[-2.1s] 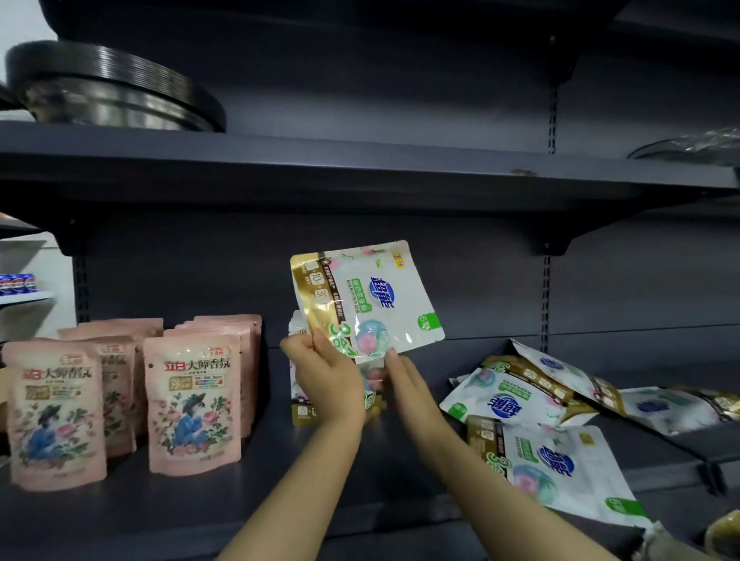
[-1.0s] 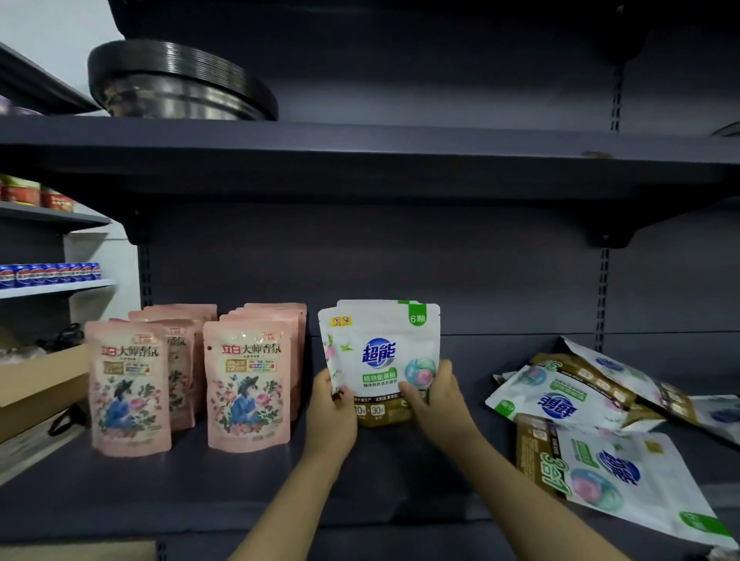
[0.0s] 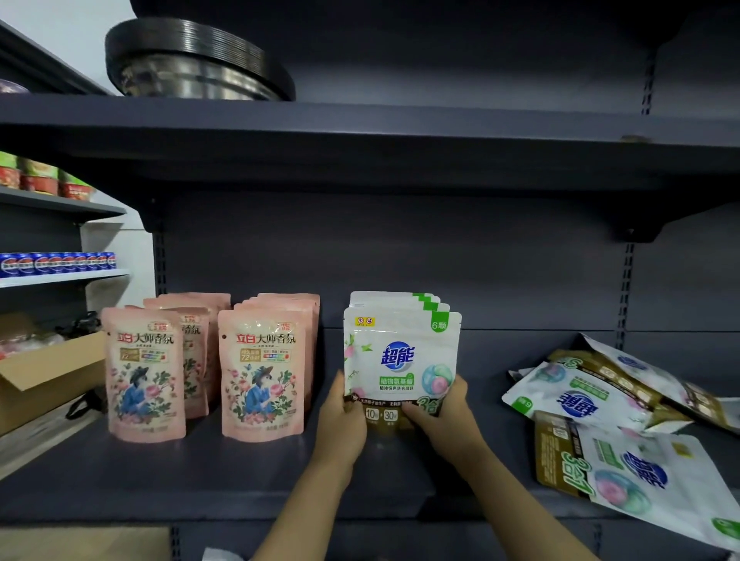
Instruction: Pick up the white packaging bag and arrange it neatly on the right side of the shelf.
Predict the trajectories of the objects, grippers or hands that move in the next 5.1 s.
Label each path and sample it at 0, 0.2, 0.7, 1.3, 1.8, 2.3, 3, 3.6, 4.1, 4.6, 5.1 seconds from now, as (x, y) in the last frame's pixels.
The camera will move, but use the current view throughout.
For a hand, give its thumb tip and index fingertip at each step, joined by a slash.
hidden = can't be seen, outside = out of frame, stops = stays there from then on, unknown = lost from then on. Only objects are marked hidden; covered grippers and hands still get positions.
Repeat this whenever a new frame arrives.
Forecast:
white detergent pouch: (582, 394) (582, 394) (582, 394) (582, 394) (593, 388) (569, 318) (572, 292) (529, 306) (516, 325) (508, 334) (505, 335)
left hand: (358, 404)/(366, 359) (356, 407)/(359, 365) (366, 345)/(365, 319) (506, 355)/(495, 341) (529, 400)/(523, 401) (514, 287)/(517, 269) (525, 304)/(484, 255) (482, 340)/(477, 333) (472, 363)/(464, 365) (474, 374)/(465, 361) (477, 377)/(465, 362)
right hand: (404, 409)/(433, 376) (405, 407)/(435, 374) (454, 361)/(478, 348) (565, 365)/(573, 377) (565, 364)/(555, 373) (539, 345)/(538, 277) (555, 328)/(547, 319) (515, 338)/(512, 336) (518, 349)/(522, 343) (517, 366)/(519, 351) (506, 379)/(520, 353)

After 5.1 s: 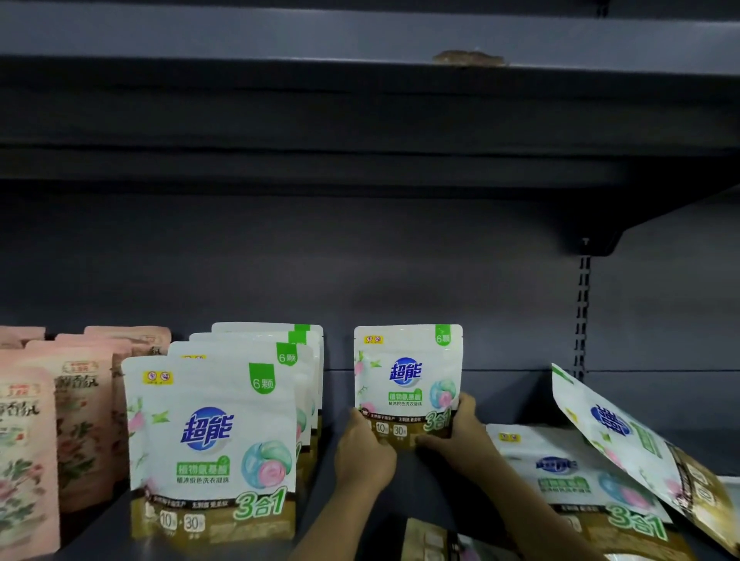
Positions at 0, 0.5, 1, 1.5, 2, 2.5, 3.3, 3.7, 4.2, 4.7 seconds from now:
white detergent pouch: (407, 384) (407, 384) (397, 328) stops
white detergent pouch: (451, 544) (451, 544) (451, 544) outside (418, 353) (464, 368) (412, 387) (403, 391) (407, 393) (411, 397)
left hand: (377, 438)/(368, 415) (378, 437)/(363, 409) (474, 509)/(425, 513) (452, 501)/(435, 478) (382, 344)/(361, 359) (397, 409)/(398, 403) (374, 440)/(354, 399) (373, 447)/(365, 410) (377, 446)/(368, 403) (378, 453)/(359, 396)
right hand: (417, 441)/(443, 401) (421, 432)/(449, 399) (474, 401)/(483, 398) (519, 380)/(517, 396) (499, 354)/(536, 351) (469, 424)/(477, 394) (421, 428)/(460, 408) (410, 437)/(456, 402) (417, 442)/(457, 405) (437, 435)/(471, 395)

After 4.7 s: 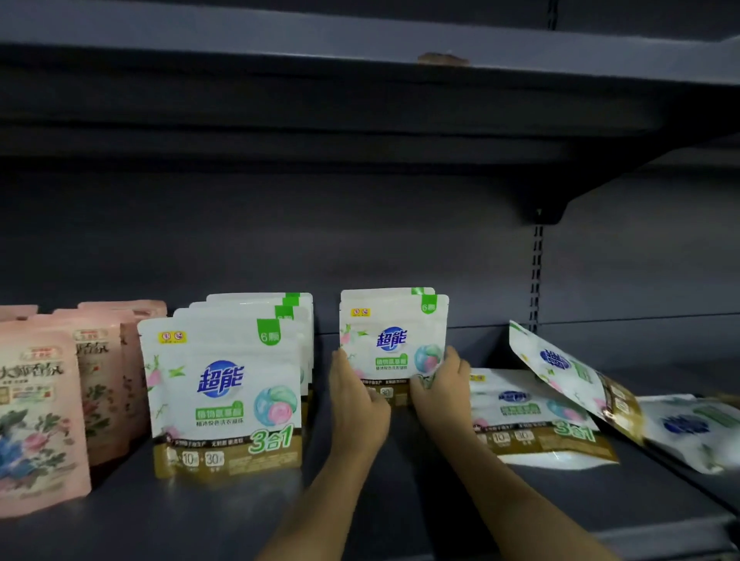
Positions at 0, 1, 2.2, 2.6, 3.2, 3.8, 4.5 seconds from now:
white detergent pouch: (393, 349) (390, 296) stops
white detergent pouch: (528, 416) (527, 399) (407, 345) (402, 355) stops
left hand: (367, 396)/(348, 352) (507, 406)/(501, 408) (365, 387)/(356, 361) (373, 403)/(348, 365) (376, 413)/(333, 379) (350, 364)/(344, 375) (330, 356)/(373, 369)
right hand: (417, 379)/(444, 345) (555, 412)/(549, 409) (421, 384)/(436, 365) (426, 397)/(441, 373) (430, 400)/(446, 375) (409, 401)/(440, 373) (402, 405)/(431, 374)

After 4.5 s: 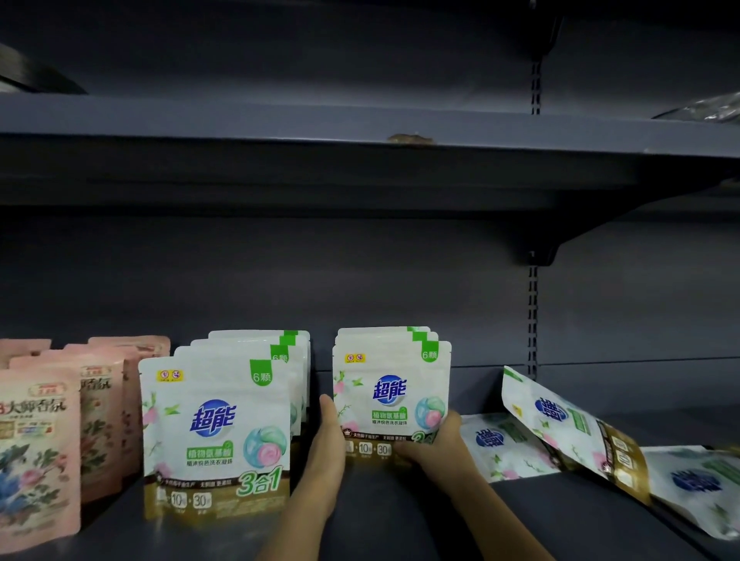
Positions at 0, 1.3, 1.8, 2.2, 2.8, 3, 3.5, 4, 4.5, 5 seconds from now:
white detergent pouch: (575, 430) (575, 430) (575, 430) (575, 430) (559, 402) (578, 374) (496, 399) (413, 413) (391, 416) (397, 427)
left hand: (325, 396)/(367, 410) (329, 394)/(368, 411) (344, 406)/(329, 411) (353, 423)/(334, 390) (423, 446)/(424, 435) (521, 426)/(500, 416) (466, 387)/(479, 404) (394, 412)/(371, 388) (369, 480)/(324, 429) (371, 488)/(352, 424)
right hand: (395, 449)/(425, 416) (386, 446)/(425, 421) (386, 452)/(438, 413) (453, 427)/(452, 410) (603, 450)/(594, 431) (594, 422)/(611, 395) (471, 463)/(481, 404) (421, 481)/(434, 433) (403, 469)/(433, 438) (404, 489)/(444, 453)

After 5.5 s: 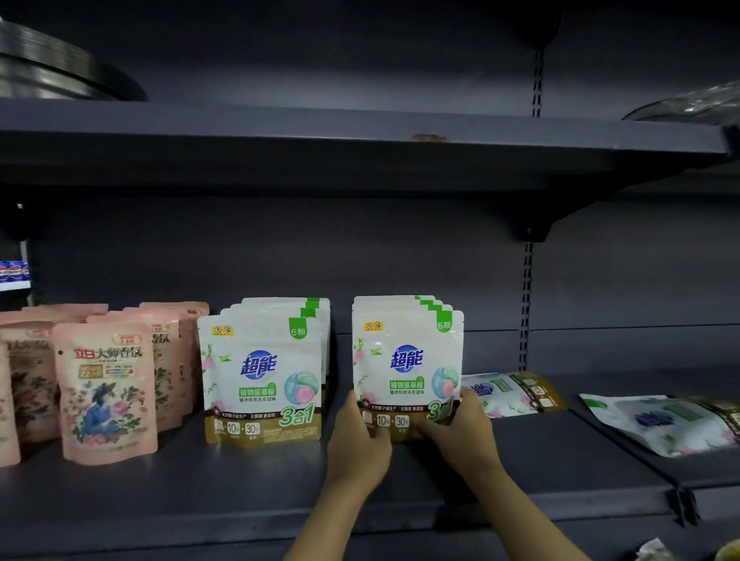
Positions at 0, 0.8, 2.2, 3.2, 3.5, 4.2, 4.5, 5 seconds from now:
white detergent pouch: (512, 393) (512, 393) (557, 347) (467, 289) (396, 310) (286, 390) stops
left hand: (382, 420)/(374, 382) (425, 384)/(431, 356) (559, 355)/(562, 372) (447, 353)/(394, 264) (355, 373)/(316, 281) (218, 460)/(181, 380) (214, 462)/(178, 387) (208, 449)/(173, 390)
right hand: (411, 422)/(443, 397) (483, 370)/(484, 379) (626, 371)/(604, 401) (490, 346)/(486, 326) (395, 368)/(398, 341) (263, 445)/(290, 418) (259, 457)/(291, 422) (260, 464)/(293, 423)

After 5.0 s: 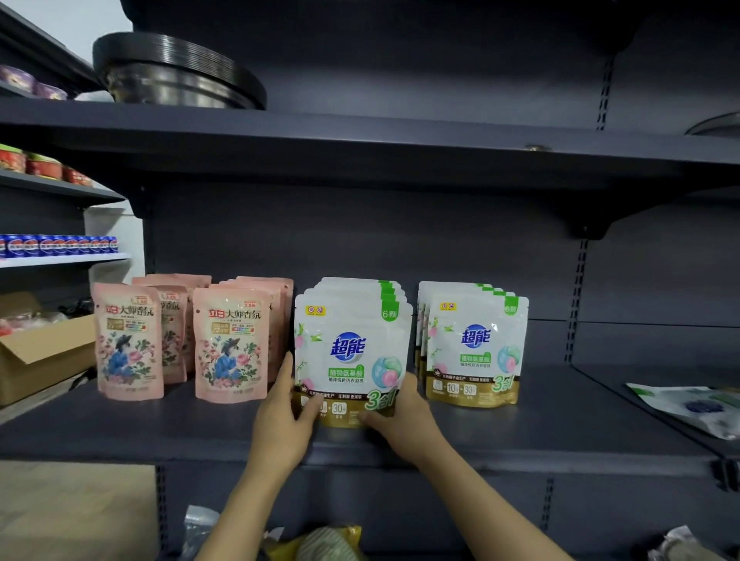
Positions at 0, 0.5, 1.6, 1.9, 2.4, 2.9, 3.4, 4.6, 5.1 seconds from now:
white detergent pouch: (696, 408) (696, 408) (681, 410) (673, 390) (630, 358) (584, 322) (489, 347) (488, 366) (481, 368)
left hand: (321, 395)/(291, 347) (374, 321)/(374, 311) (671, 400)/(682, 404) (639, 347)/(663, 350) (641, 293)/(656, 289) (576, 352)/(557, 331) (485, 391)/(466, 357) (424, 342)/(419, 348) (418, 341)/(453, 353)
right hand: (363, 411)/(385, 381) (446, 344)/(451, 341) outside outside/(736, 359) (671, 370)/(664, 344) (610, 357)/(593, 338) (510, 378)/(508, 358) (572, 352)/(538, 358) (529, 352)/(492, 361)

